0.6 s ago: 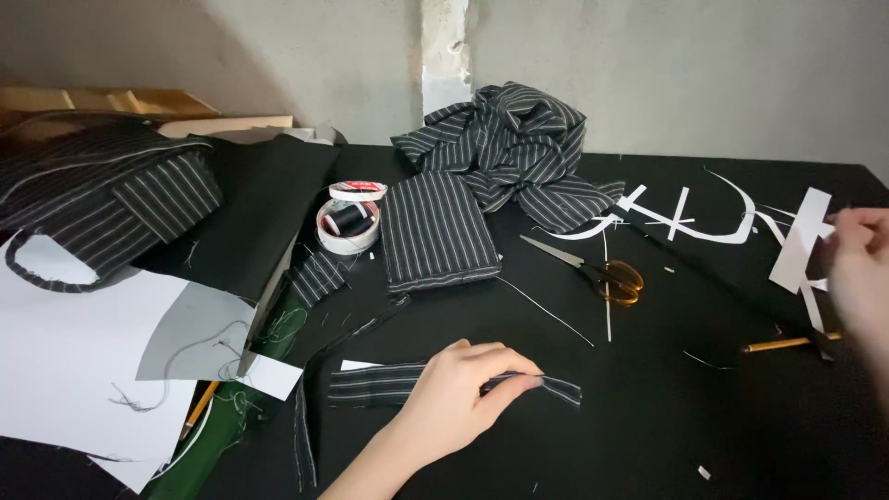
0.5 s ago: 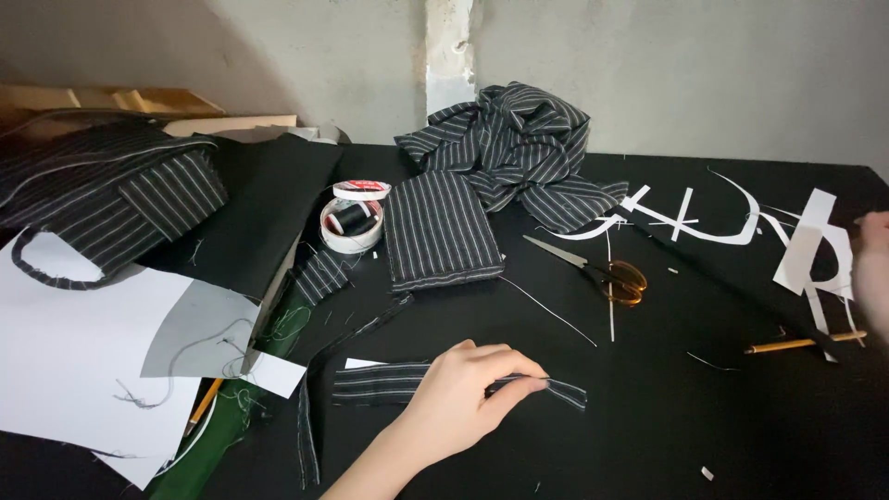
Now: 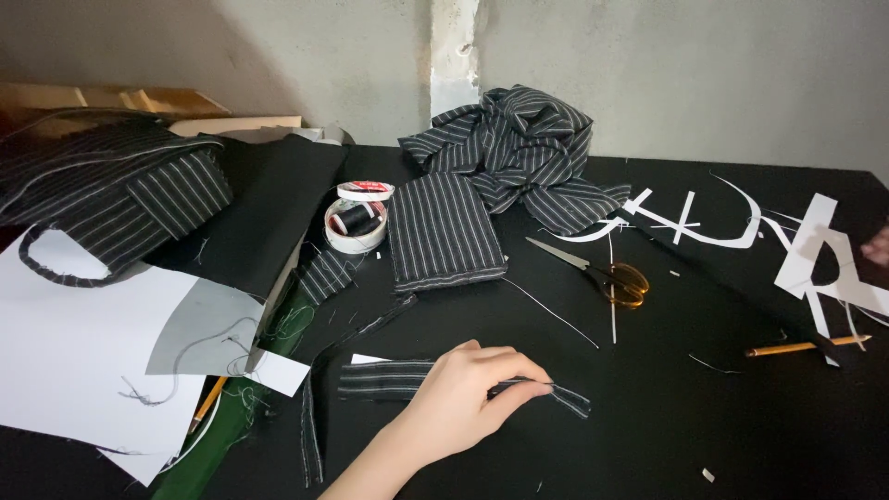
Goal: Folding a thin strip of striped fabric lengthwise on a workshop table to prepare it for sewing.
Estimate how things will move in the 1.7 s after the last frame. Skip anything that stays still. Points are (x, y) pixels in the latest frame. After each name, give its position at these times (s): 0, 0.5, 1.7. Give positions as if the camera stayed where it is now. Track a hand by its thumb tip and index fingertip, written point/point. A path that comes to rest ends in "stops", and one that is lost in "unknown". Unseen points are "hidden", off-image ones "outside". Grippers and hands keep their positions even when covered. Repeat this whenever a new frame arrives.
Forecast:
thin striped fabric strip: (461, 378) (478, 391) (549, 367)
left hand: (546, 391)/(548, 387) (556, 411)/(556, 378) (532, 372)/(533, 358)

